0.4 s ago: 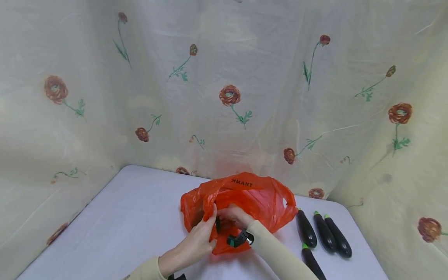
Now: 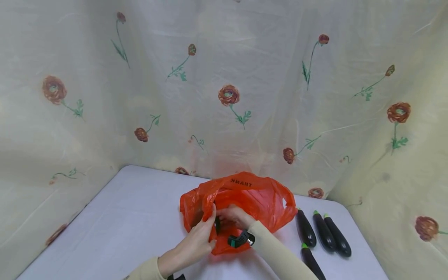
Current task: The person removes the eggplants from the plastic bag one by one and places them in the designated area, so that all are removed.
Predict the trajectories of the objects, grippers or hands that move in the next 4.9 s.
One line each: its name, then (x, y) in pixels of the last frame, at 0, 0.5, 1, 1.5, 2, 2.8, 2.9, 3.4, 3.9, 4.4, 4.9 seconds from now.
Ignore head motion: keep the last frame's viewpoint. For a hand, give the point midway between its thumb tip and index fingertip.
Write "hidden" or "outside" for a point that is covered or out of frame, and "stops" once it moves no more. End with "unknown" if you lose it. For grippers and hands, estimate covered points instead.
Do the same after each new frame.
dark purple eggplant: (218, 223) (218, 216) (219, 215) (224, 213) (230, 213) (236, 214) (236, 214) (243, 216) (251, 217) (260, 219) (268, 225)
right hand: (219, 209) (222, 205) (225, 208) (230, 206) (236, 205) (242, 207) (242, 208) (249, 210) (257, 210) (265, 212) (274, 217)

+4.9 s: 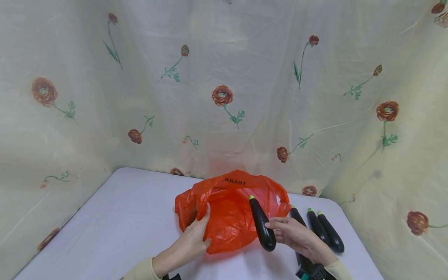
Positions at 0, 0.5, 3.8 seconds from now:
dark purple eggplant: (262, 223) (271, 228) hidden

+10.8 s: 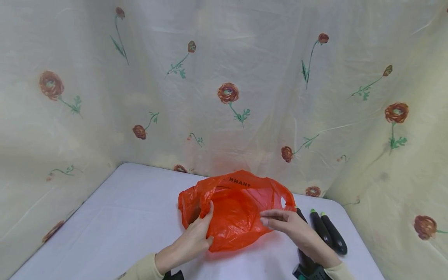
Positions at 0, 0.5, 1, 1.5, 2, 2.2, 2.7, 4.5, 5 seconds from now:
right hand: (264, 211) (256, 202) (246, 196) (239, 193) (231, 195) (228, 195) (223, 196) unknown

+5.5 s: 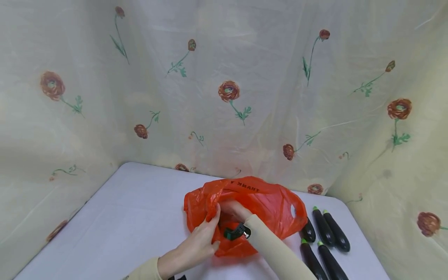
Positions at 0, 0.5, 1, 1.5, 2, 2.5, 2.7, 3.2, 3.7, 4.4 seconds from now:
dark purple eggplant: hidden (222, 218) (225, 214) (231, 214) (234, 215) (240, 219) (242, 222) (250, 228) (265, 235) (285, 246)
right hand: (218, 199) (221, 198) (229, 202) (234, 203) (238, 204) (243, 208) (245, 210) (252, 214) (266, 220) (286, 228)

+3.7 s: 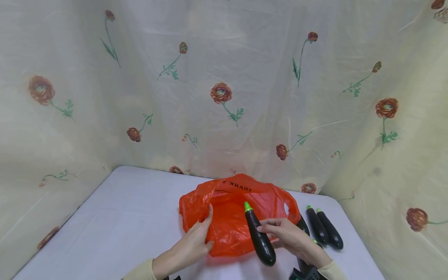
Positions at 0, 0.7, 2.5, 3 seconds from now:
dark purple eggplant: (259, 235) (279, 245) hidden (349, 257)
right hand: (260, 220) (280, 227) unknown

